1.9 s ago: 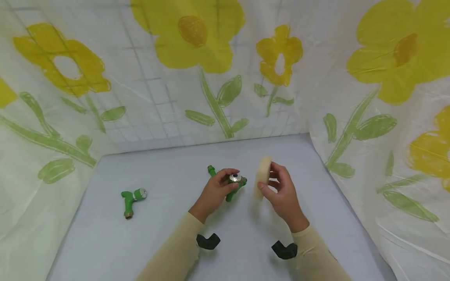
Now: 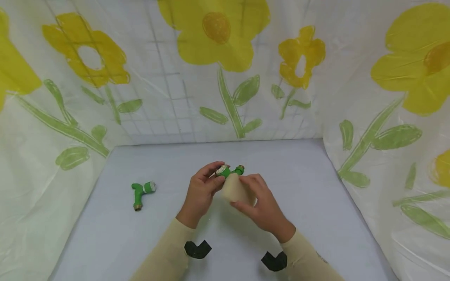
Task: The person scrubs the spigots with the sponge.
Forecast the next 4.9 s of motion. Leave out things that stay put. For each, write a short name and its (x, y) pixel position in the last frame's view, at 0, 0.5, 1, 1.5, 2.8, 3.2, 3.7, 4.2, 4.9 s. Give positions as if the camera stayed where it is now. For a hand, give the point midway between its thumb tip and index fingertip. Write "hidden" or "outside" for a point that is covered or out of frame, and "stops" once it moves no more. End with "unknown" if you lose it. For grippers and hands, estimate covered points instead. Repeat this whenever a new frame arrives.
green spigot: (227, 173) (226, 172) (227, 175) (227, 174) (226, 182) (225, 182) (224, 182) (222, 179) (221, 179)
beige sponge: (236, 190) (232, 192) (225, 195) (228, 194) (246, 177) (245, 177) (240, 181) (237, 182) (242, 176)
left hand: (222, 171) (220, 171) (218, 171) (220, 173) (217, 173) (217, 174) (216, 174) (213, 172) (210, 170)
right hand: (234, 188) (230, 191) (227, 193) (229, 192) (240, 178) (241, 179) (238, 183) (234, 184) (238, 178)

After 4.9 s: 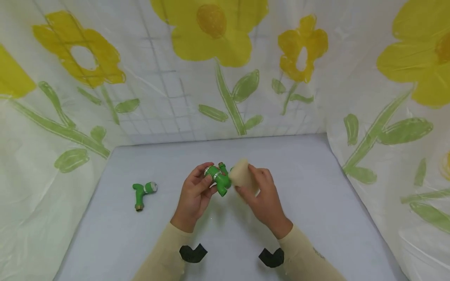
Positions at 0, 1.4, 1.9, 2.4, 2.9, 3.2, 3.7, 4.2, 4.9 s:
left hand: (210, 170) (220, 179) (219, 180) (218, 179) (218, 179) (218, 180) (215, 180) (214, 178) (217, 182)
right hand: (238, 178) (243, 168) (242, 171) (238, 173) (237, 173) (239, 168) (241, 171) (238, 174) (236, 177)

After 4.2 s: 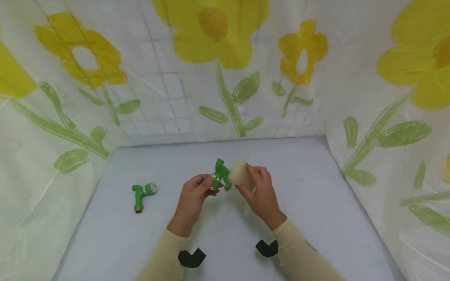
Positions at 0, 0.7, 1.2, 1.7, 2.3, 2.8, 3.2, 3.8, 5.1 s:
green spigot: (220, 173) (223, 176) (222, 175) (225, 181) (219, 182) (220, 181) (218, 176) (220, 190) (221, 191)
left hand: (214, 179) (217, 183) (216, 182) (222, 188) (221, 189) (220, 187) (216, 183) (220, 189) (223, 193)

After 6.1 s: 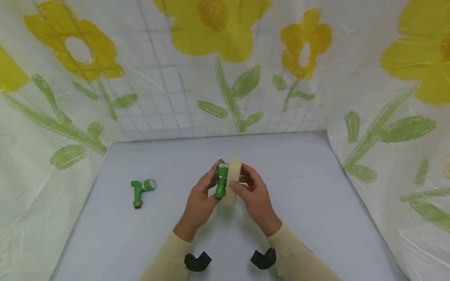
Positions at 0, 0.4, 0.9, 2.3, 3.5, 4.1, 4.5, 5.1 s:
green spigot: (221, 179) (219, 181) (217, 180) (221, 188) (220, 192) (228, 204) (224, 196) (225, 200)
beige sponge: (233, 179) (236, 174) (236, 178) (241, 184) (238, 198) (242, 195) (241, 193) (245, 189)
left hand: (219, 177) (222, 182) (220, 182) (224, 190) (218, 194) (224, 201) (219, 193) (222, 198)
right hand: (230, 174) (233, 173) (234, 178) (236, 184) (236, 196) (238, 191) (236, 190) (242, 184)

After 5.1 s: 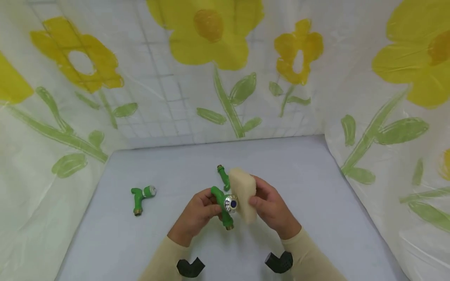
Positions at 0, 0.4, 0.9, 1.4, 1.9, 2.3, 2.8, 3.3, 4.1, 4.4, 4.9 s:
green spigot: (224, 205) (220, 192) (222, 190) (218, 191) (213, 187) (212, 186) (214, 189) (211, 184) (213, 188) (214, 193) (214, 195)
beige sponge: (243, 193) (241, 191) (240, 185) (238, 187) (235, 191) (237, 191) (238, 186) (236, 188) (237, 184) (232, 185) (232, 181)
left hand: (220, 202) (217, 196) (220, 194) (220, 198) (215, 193) (211, 190) (210, 186) (206, 184) (208, 186) stops
right hand: (240, 188) (237, 187) (238, 185) (237, 186) (234, 190) (233, 187) (235, 183) (233, 184) (235, 181) stops

